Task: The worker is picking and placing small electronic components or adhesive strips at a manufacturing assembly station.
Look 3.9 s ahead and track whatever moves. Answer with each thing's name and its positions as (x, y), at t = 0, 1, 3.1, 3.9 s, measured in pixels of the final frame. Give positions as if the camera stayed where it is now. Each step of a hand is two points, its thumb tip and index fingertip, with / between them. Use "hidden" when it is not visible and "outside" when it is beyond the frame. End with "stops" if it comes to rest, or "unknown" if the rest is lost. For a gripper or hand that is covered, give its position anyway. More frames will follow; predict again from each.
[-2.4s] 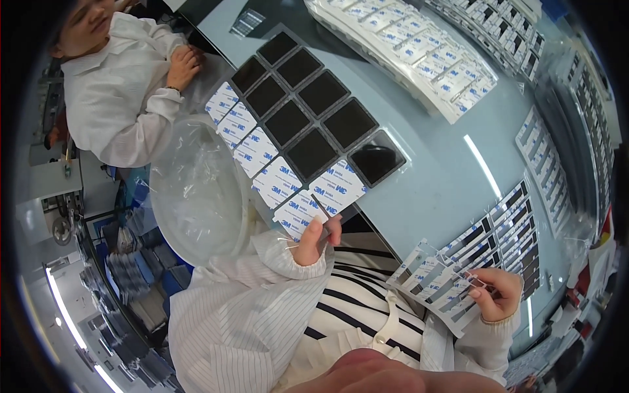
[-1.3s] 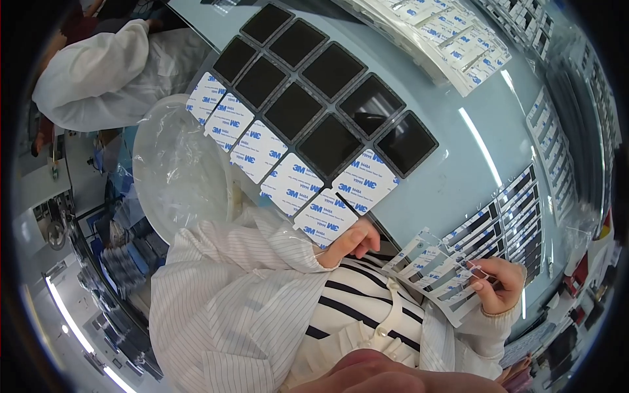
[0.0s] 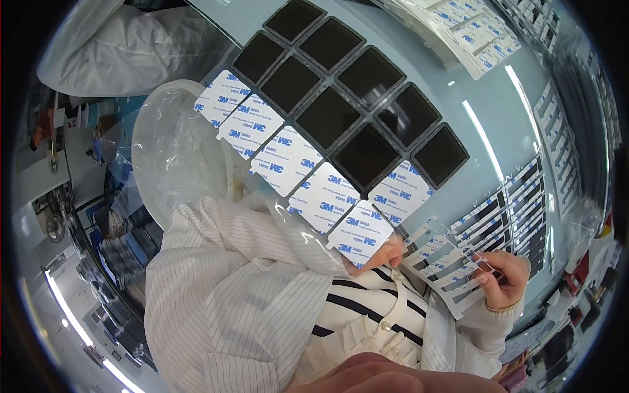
clear sheet of black squares and 3M pads: (327, 123) (344, 132) (340, 137) (348, 136)
clear liner sheet of white adhesive frames: (444, 265) (445, 278) (443, 275) (508, 227)
left hand: (384, 258)/(377, 258) (363, 245)/(389, 219) (250, 182)/(297, 133) (292, 188)/(313, 147)
right hand: (478, 273)/(480, 257) (472, 283)/(475, 269) (472, 280)/(472, 267) (412, 289)/(431, 261)

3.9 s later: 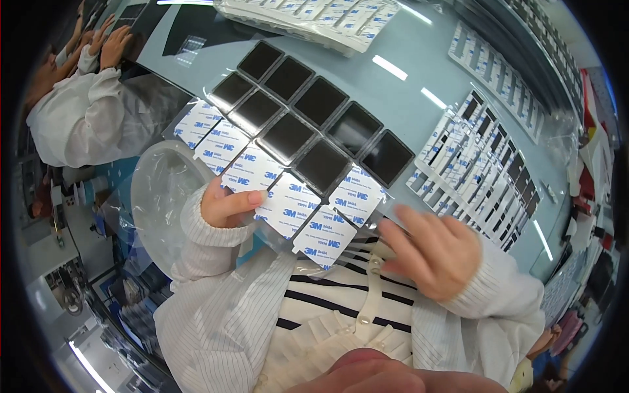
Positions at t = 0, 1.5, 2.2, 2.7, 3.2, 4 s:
clear sheet of black squares and 3M pads: (290, 142) (279, 129) (284, 141) (263, 133) (245, 123) (249, 123)
clear liner sheet of white adhesive frames: (462, 165) (462, 165) (467, 155) (476, 172) (472, 163) (473, 164)
left hand: (255, 194)/(268, 160) (157, 121)/(218, 83) (211, 154)/(214, 128) (180, 162)/(178, 133) (173, 143)/(169, 123) (174, 128)/(176, 117)
right hand: (394, 260)/(393, 222) (389, 187)/(371, 166) (465, 198)/(493, 147) (470, 213)/(501, 167) stops

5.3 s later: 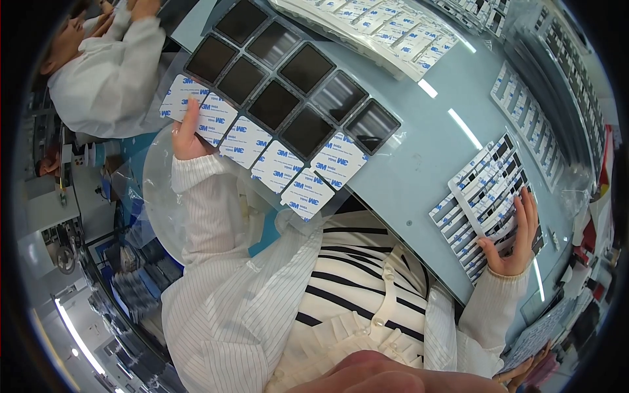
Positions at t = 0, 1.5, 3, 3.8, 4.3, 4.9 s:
clear sheet of black squares and 3M pads: (274, 108) (270, 104) (243, 68) (225, 42) (221, 40) (295, 110)
clear liner sheet of white adhesive frames: (489, 191) hidden (489, 197) (490, 202) (491, 202) (489, 241)
left hand: (191, 102)/(195, 92) (190, 100)/(194, 95) (174, 80)/(174, 75) (173, 62)/(171, 66) (163, 89)/(178, 82) (468, 263)/(492, 201)

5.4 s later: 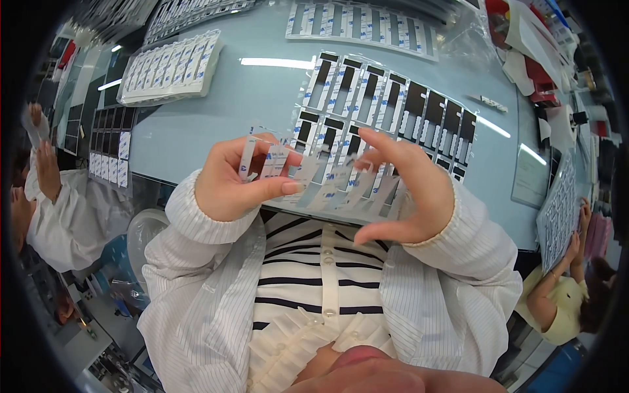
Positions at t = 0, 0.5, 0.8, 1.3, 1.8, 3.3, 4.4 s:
clear liner sheet of white adhesive frames: (319, 179) (303, 201) (312, 225) (320, 219) (285, 239) (366, 186) (386, 188)
white 3M adhesive frame: hidden hidden hidden (344, 226) (317, 241) (456, 186) (388, 127)
left hand: (291, 194)/(294, 160) (245, 272)/(253, 124) (298, 239)/(311, 206) (301, 211)/(297, 196) (286, 235)/(291, 219) (359, 165)/(330, 156) (344, 193)/(311, 165)
right hand: (362, 219)/(366, 135) (349, 211)/(340, 202) (337, 228)/(330, 217) (345, 195)/(336, 202) (338, 208)/(321, 196) (471, 176)/(471, 153) unknown

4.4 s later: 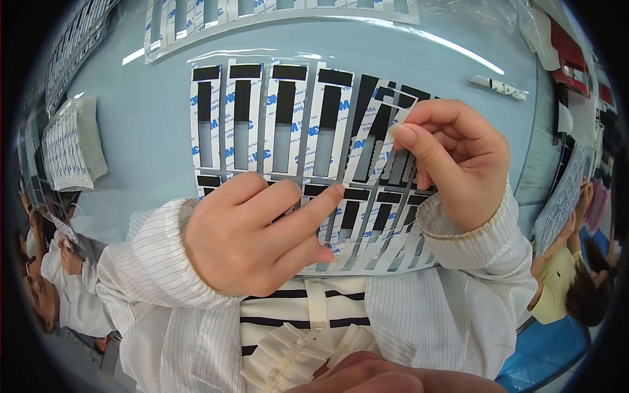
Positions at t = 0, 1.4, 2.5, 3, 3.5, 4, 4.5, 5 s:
clear liner sheet of white adhesive frames: (374, 251) (372, 253) (366, 256) (367, 257) (366, 256) (366, 260) (364, 261) (361, 262)
white 3M adhesive frame: (377, 140) (368, 140) (367, 140) (366, 141) (364, 142) (362, 140) (360, 138) (361, 135)
left hand: (323, 252)/(274, 246) (314, 252)/(271, 246) (318, 249)/(270, 241) (325, 248)/(279, 237) (324, 246)/(279, 239) (310, 248)/(322, 208) unknown

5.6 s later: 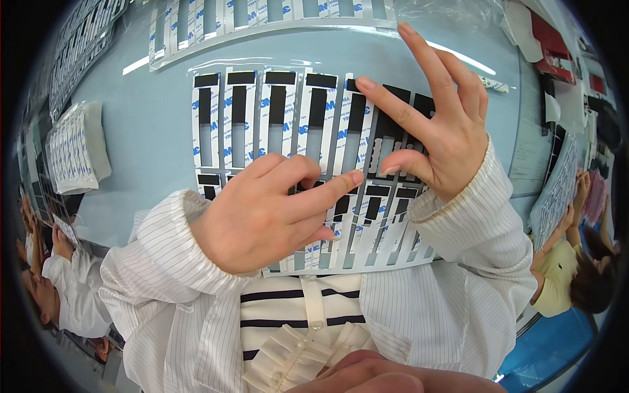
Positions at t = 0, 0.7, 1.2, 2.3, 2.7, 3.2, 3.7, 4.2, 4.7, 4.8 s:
clear liner sheet of white adhesive frames: (356, 246) (348, 249) (344, 265) (355, 245) (369, 236) (357, 251) (382, 259) stops
white 3M adhesive frame: hidden hidden (394, 273) (398, 208) (406, 228) (400, 181) (392, 137) stops
left hand: (312, 236)/(353, 182) (314, 234)/(311, 213) (329, 260)/(321, 242) (337, 254)/(334, 239) (341, 222)/(329, 215) (337, 233)/(323, 227) (328, 241)/(317, 232) (325, 242)/(324, 217) stops
right hand: (372, 176)/(367, 85) (344, 228)/(331, 117) (403, 250)/(395, 239) (398, 252)/(391, 234) (407, 264)/(401, 261) (510, 275)/(516, 253) (418, 130)/(409, 117) (415, 140)/(409, 128) (414, 139)/(410, 123) (414, 138)/(411, 122)

